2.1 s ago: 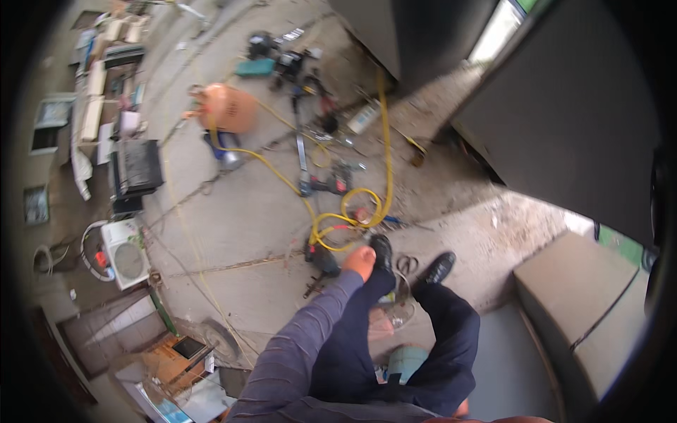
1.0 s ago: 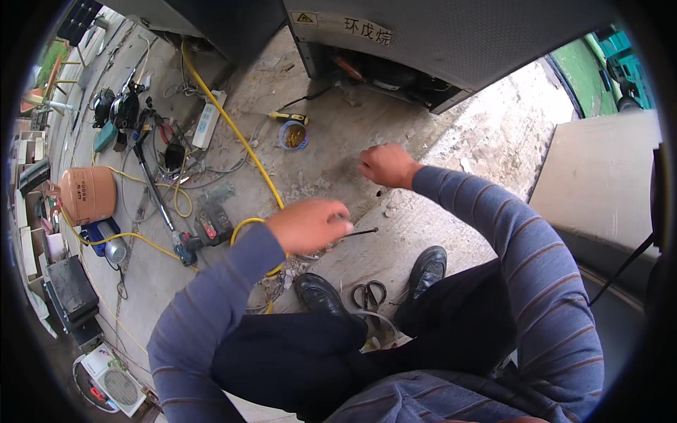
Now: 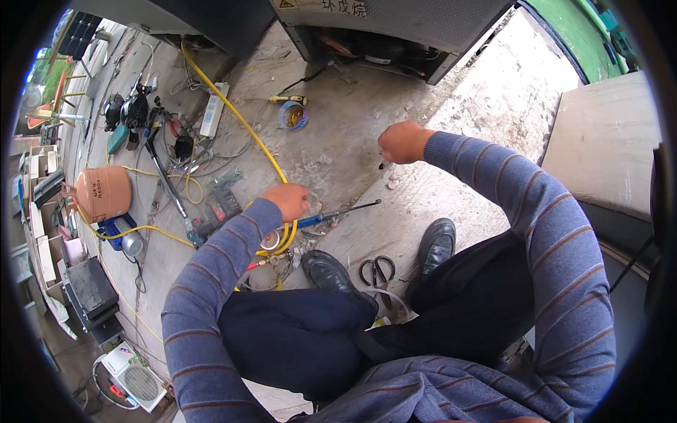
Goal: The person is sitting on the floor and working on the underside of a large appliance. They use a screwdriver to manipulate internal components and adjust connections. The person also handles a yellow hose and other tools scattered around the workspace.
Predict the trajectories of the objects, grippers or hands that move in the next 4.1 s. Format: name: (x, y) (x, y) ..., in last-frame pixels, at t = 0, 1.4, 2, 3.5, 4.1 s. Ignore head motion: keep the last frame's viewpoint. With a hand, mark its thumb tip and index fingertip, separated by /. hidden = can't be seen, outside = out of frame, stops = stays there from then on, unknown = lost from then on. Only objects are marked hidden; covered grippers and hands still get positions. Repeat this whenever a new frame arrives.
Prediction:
left hand: (307, 207)/(302, 201) (291, 209)/(288, 202) stops

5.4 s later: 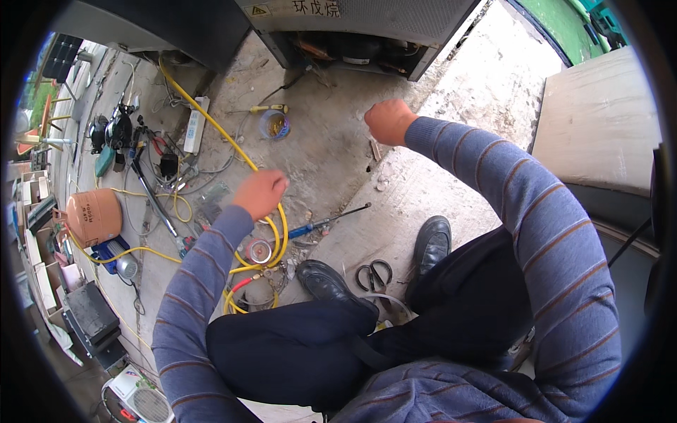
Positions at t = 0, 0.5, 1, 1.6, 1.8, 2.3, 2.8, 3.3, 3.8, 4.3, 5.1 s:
copper filter drier tube: (312, 50) (312, 50) (303, 52) (287, 60) stops
left hand: (283, 185)/(278, 185) (282, 61)/(288, 61) (276, 43)/(289, 40) (271, 45)/(278, 48) (272, 44)/(282, 48) (272, 46)/(284, 44) (274, 43)/(283, 43) (278, 48)/(288, 48) (294, 58)/(293, 52) (300, 67)/(305, 67) (215, 147)/(214, 144)
right hand: (379, 130)/(378, 129) (321, 87)/(325, 95) (340, 59)/(342, 67) (345, 52)/(349, 56) (344, 55)/(348, 60) (346, 60)/(346, 69) (344, 62)/(346, 68) (346, 62)/(348, 68) (355, 66)/(353, 77) (353, 72)/(356, 81) (362, 72)/(355, 75)

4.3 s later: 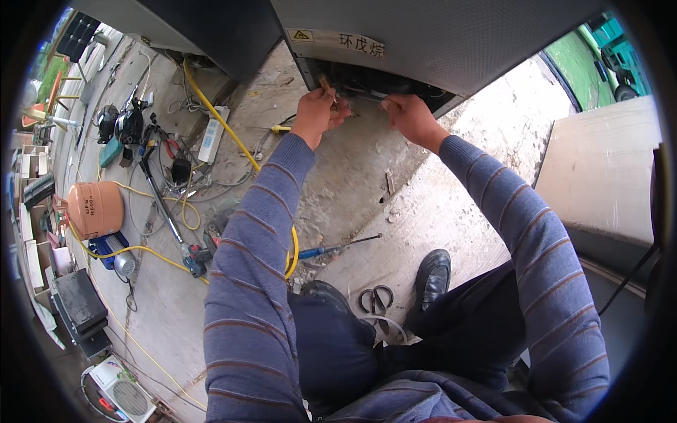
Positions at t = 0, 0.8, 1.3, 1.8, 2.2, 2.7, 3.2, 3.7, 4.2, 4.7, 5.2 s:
left hand: (334, 92)/(338, 92) (238, 158)/(236, 155) (216, 167)/(217, 165) (214, 171)/(215, 169) (212, 176)/(212, 174) stops
right hand: (385, 105)/(386, 114) (394, 106)/(386, 107) (409, 122)/(405, 120) (425, 120)/(429, 121) (418, 122)/(422, 122) (425, 123)/(425, 118) (434, 147)/(443, 144) (440, 131)/(448, 135) (439, 131)/(445, 130) stops

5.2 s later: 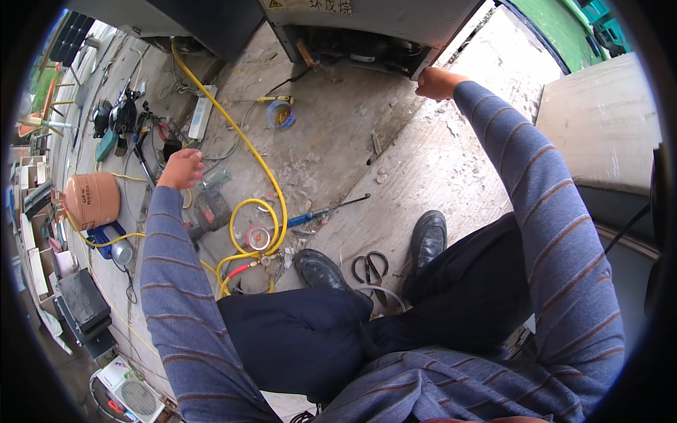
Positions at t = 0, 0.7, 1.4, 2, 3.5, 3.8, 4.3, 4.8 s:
left hand: (198, 153)/(199, 153) (199, 153)/(200, 153) (199, 154)/(200, 153) (200, 154)/(200, 153) (310, 124)/(301, 117) (306, 125)/(301, 120) (292, 135)/(291, 130) (292, 150)/(287, 148)
right hand: (421, 90)/(427, 92) (418, 89)/(424, 91) (419, 87)/(424, 90) (420, 88)/(424, 89) (556, 248)/(556, 253) (561, 255)/(558, 264) (547, 238)/(548, 251) (430, 205)/(437, 196)

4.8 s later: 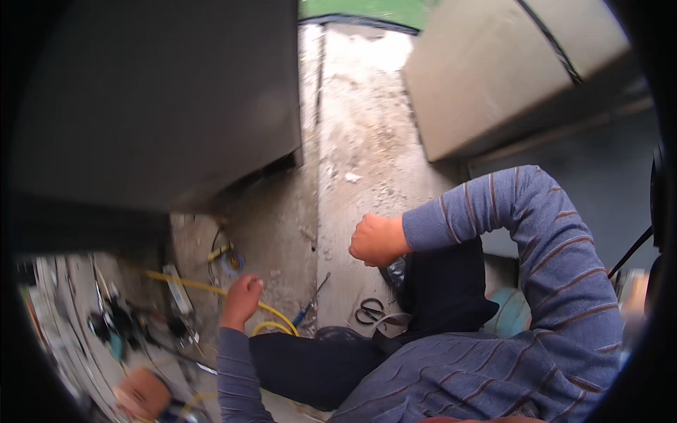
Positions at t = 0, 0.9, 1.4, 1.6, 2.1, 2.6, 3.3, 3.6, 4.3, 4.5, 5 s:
left hand: (261, 283)/(256, 282) (371, 358)/(358, 339) (362, 355)/(352, 331) (386, 363)/(389, 344) (384, 379)/(390, 368) (356, 349)/(342, 329) (356, 352)/(339, 330) (355, 354)/(337, 332) (356, 357)/(336, 336) stops
right hand: (371, 261)/(372, 250) (322, 180)/(333, 170) (310, 165)/(315, 161) (303, 165)/(310, 158) (291, 150)/(298, 135) stops

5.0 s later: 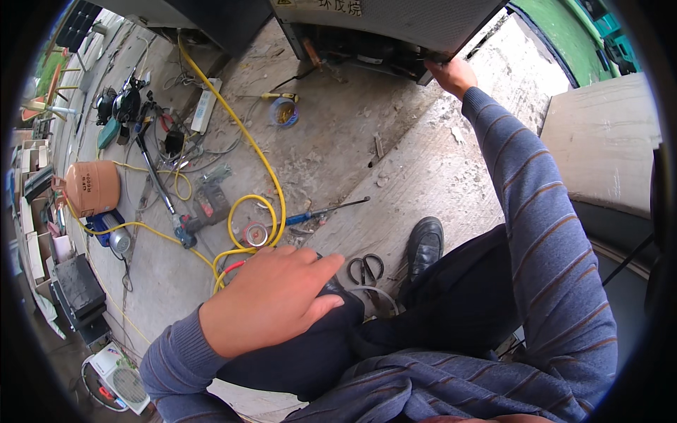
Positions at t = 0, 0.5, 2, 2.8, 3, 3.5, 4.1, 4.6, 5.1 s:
left hand: (335, 303)/(335, 261) (332, 302)/(331, 259) (334, 300)/(332, 260) (544, 370)/(594, 311) (580, 374)/(618, 325) (598, 332)/(610, 287) unknown

